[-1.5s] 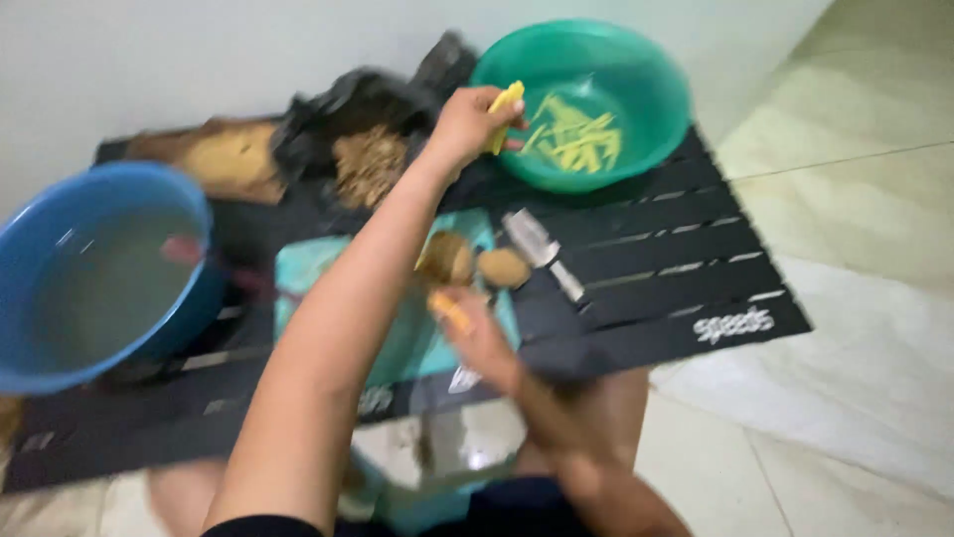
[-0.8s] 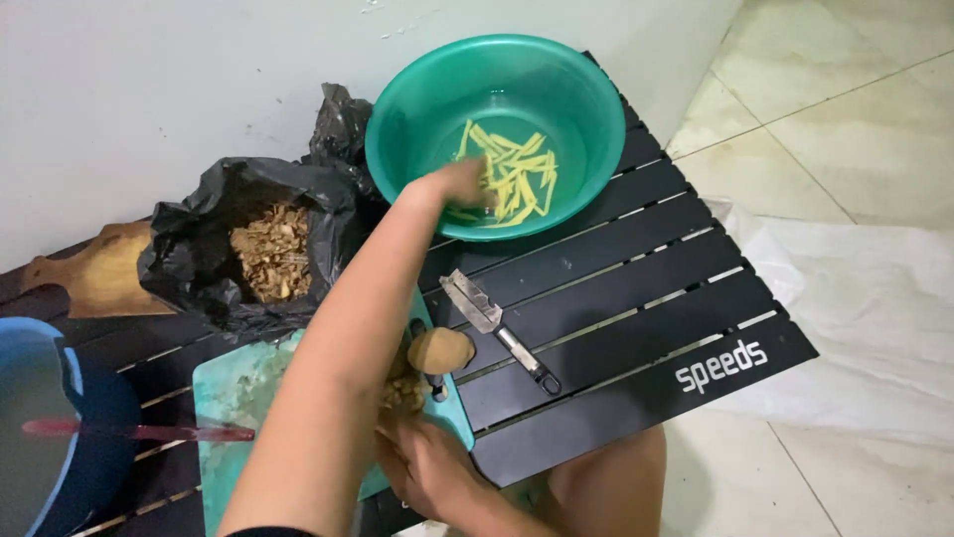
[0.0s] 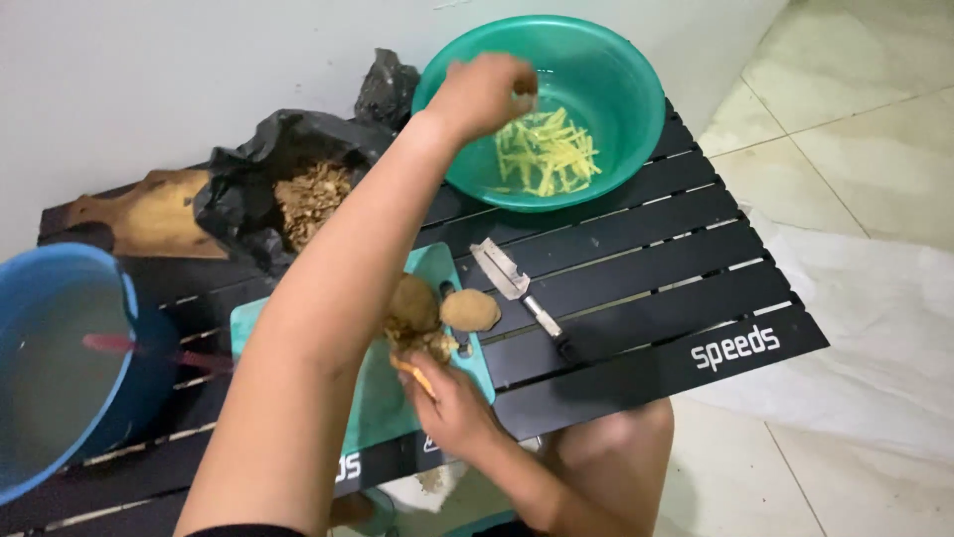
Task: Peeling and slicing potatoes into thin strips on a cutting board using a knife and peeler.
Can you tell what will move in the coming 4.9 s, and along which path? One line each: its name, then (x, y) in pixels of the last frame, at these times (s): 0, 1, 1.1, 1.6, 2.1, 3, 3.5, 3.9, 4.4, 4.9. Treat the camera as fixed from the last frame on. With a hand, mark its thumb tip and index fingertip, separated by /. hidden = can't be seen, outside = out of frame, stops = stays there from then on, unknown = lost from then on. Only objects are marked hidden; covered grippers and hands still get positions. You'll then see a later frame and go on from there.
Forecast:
orange-handled knife: (405, 367) (407, 344) (405, 346) (406, 360) (402, 357) (309, 416) (315, 459) (346, 467) (303, 420) (322, 452)
potato slice cut into strips: hidden (376, 297) (376, 297) (313, 334) (340, 415) (339, 380) stops
left hand: (529, 97)/(532, 97) (379, 311)/(374, 289) (377, 310)/(372, 287) (314, 342)/(301, 338) (345, 442)/(342, 425) (345, 400)/(328, 382) stops
right hand: (412, 382)/(401, 361) (426, 372)/(421, 345) (424, 373)/(419, 346) (421, 382)/(418, 356) (421, 377)/(415, 353) (325, 434)/(322, 412) (337, 496)/(338, 459) (371, 502)/(366, 461) (321, 439)/(322, 415) (343, 479)/(342, 449)

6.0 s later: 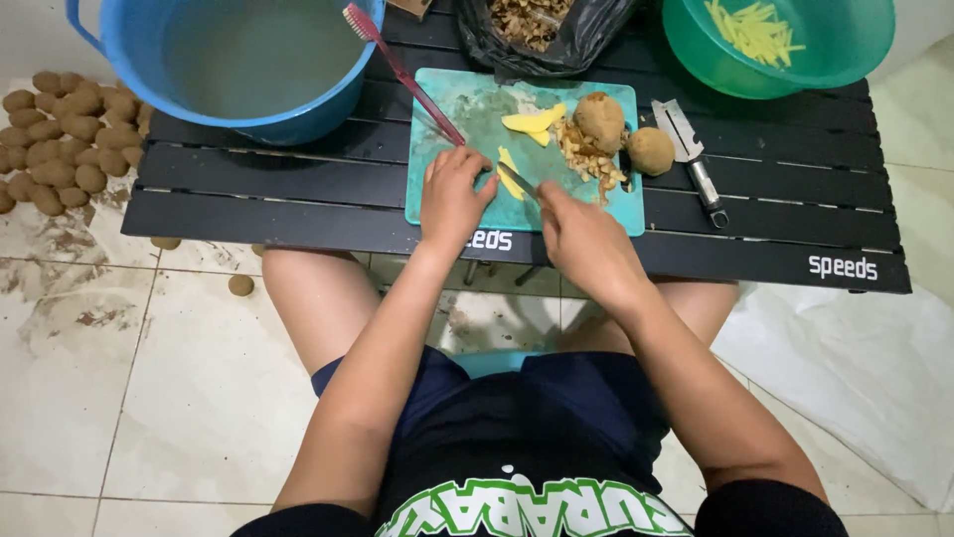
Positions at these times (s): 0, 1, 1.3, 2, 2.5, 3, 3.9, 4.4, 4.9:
orange-handled knife: (525, 186) (563, 234) (582, 244) (600, 191) (598, 190) (576, 205) (571, 210) (575, 190) (602, 195)
potato slice cut into strips: (508, 173) (515, 177) (514, 176) (509, 172) (507, 166) (510, 168) (525, 163) (529, 111) outside
left hand: (497, 182)/(489, 174) (507, 181)/(485, 177) (503, 184)/(489, 178) (502, 200)/(480, 196) (492, 179)/(478, 178) (503, 185)/(489, 185) (529, 143)/(511, 156) (565, 106)/(555, 126) outside
right hand: (547, 218)/(540, 196) (580, 264)/(569, 243) (606, 272)/(594, 242) (617, 212)/(616, 189) (614, 213)/(613, 191) (598, 220)/(590, 204) (590, 225)/(582, 208) (603, 211)/(594, 192) (595, 198)/(595, 174)

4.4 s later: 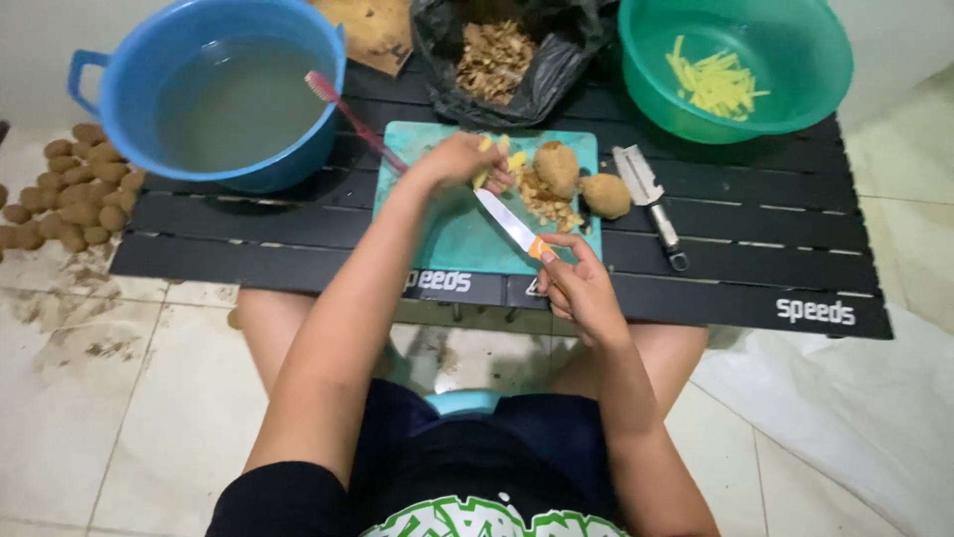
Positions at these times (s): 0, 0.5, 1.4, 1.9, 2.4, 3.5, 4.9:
orange-handled knife: (522, 234) (560, 238) (561, 228) (561, 222) (550, 202) (557, 193) (555, 194)
potato slice cut into strips: (487, 160) (719, 8) hidden hidden hidden hidden hidden
peeled potato slice: (487, 167) (487, 167) (487, 167) (487, 167) (487, 167) (472, 183) (465, 209)
left hand: (520, 154)/(513, 172) (719, 11)/(723, 30) (687, 105)/(687, 96) outside (604, 39)/(605, 29) (470, 180)/(466, 178) (472, 234)/(464, 199)
right hand: (547, 255)/(542, 236) (552, 240)/(553, 217) (564, 223)/(566, 196) (558, 228)/(557, 211) (560, 227)/(561, 208) (567, 216)/(567, 195) (564, 222)/(566, 202)

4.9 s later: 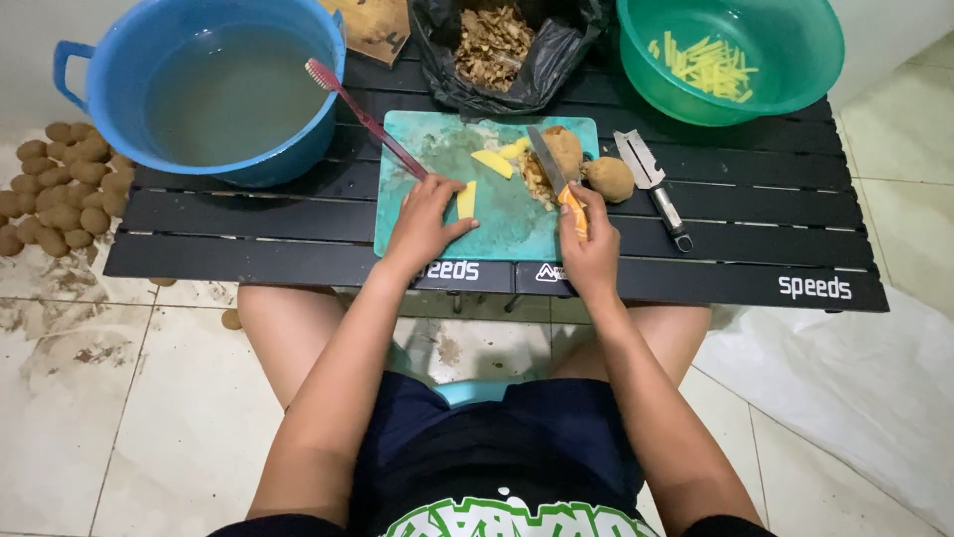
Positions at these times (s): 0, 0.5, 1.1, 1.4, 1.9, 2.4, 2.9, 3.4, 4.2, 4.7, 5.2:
orange-handled knife: (559, 182) (555, 183) (557, 185) (549, 192) (506, 211) (502, 219) (525, 235) (495, 200) (501, 230) (533, 254) (483, 204)
right hand: (569, 209)/(570, 190) (567, 209)/(570, 189) (567, 211)/(568, 189) (558, 212)/(560, 188) (521, 229)/(515, 209) (511, 242)/(506, 215) (541, 253)/(531, 225) (501, 215)/(496, 197) (519, 258)/(510, 244) (545, 276)/(545, 251) (500, 223)/(494, 205)

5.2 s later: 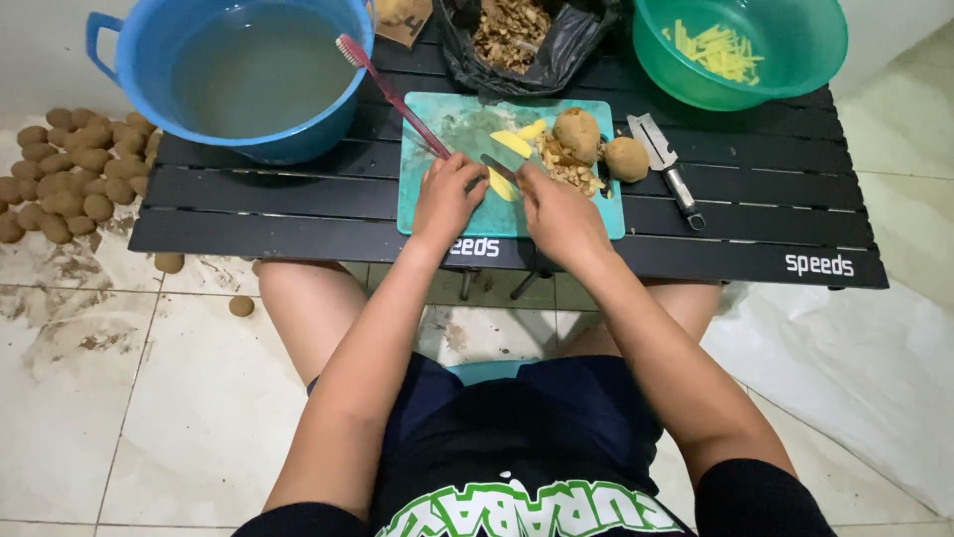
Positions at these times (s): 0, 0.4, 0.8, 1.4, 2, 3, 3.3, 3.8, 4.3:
orange-handled knife: (510, 176) (525, 199) (554, 229) (509, 181) (542, 224) (552, 204) (555, 200) (569, 178) (577, 192)
peeled potato slice: (499, 183) (500, 181) (502, 180) (501, 185) (501, 181) (500, 180) (507, 173) (546, 94) outside
left hand: (486, 187)/(486, 182) (486, 187)/(486, 182) (486, 186)/(486, 182) (488, 191)/(489, 186) (488, 186)/(487, 186) (482, 185)/(487, 184) (470, 164)/(474, 157) (571, 90)/(559, 110) (732, 1)/(719, 14)
right hand: (527, 195)/(519, 178) (544, 224)/(536, 209) (575, 257)/(568, 234) (532, 202)/(523, 193) (563, 247)/(553, 227) (566, 203)/(560, 192) (570, 203)/(562, 190) (598, 190)/(590, 176) (575, 198)/(572, 184)

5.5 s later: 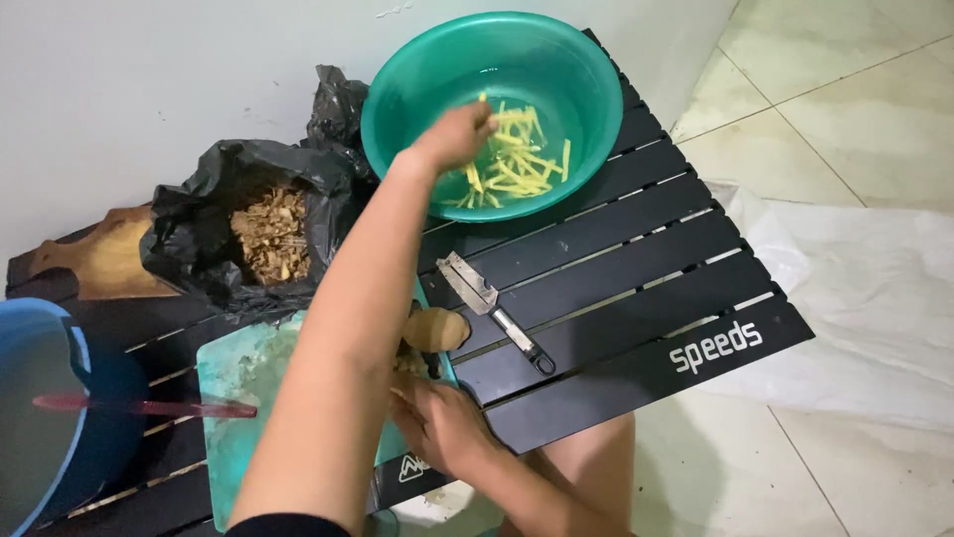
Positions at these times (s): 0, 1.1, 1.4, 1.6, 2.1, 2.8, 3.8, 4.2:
orange-handled knife: hidden (404, 382) (381, 371) (381, 387) (375, 382) (356, 405) (307, 431) (312, 446)
peeled potato wedge: (333, 347) (333, 347) (333, 347) (333, 347) (326, 361) (315, 381) (336, 396) (328, 402)
left hand: (497, 123)/(492, 113) (472, 186)/(474, 170) (380, 198)/(377, 181) (309, 277)/(300, 265) (319, 346)/(314, 350) (323, 408)/(317, 392) (350, 424)/(323, 388) (342, 428)/(316, 393)
right hand: (393, 397)/(377, 382) (402, 399)/(396, 372) (401, 395)/(389, 368) (396, 406)/(391, 380) (397, 410)/(389, 385) (370, 424)/(362, 395) (324, 450)/(320, 425) (328, 467)/(322, 439)

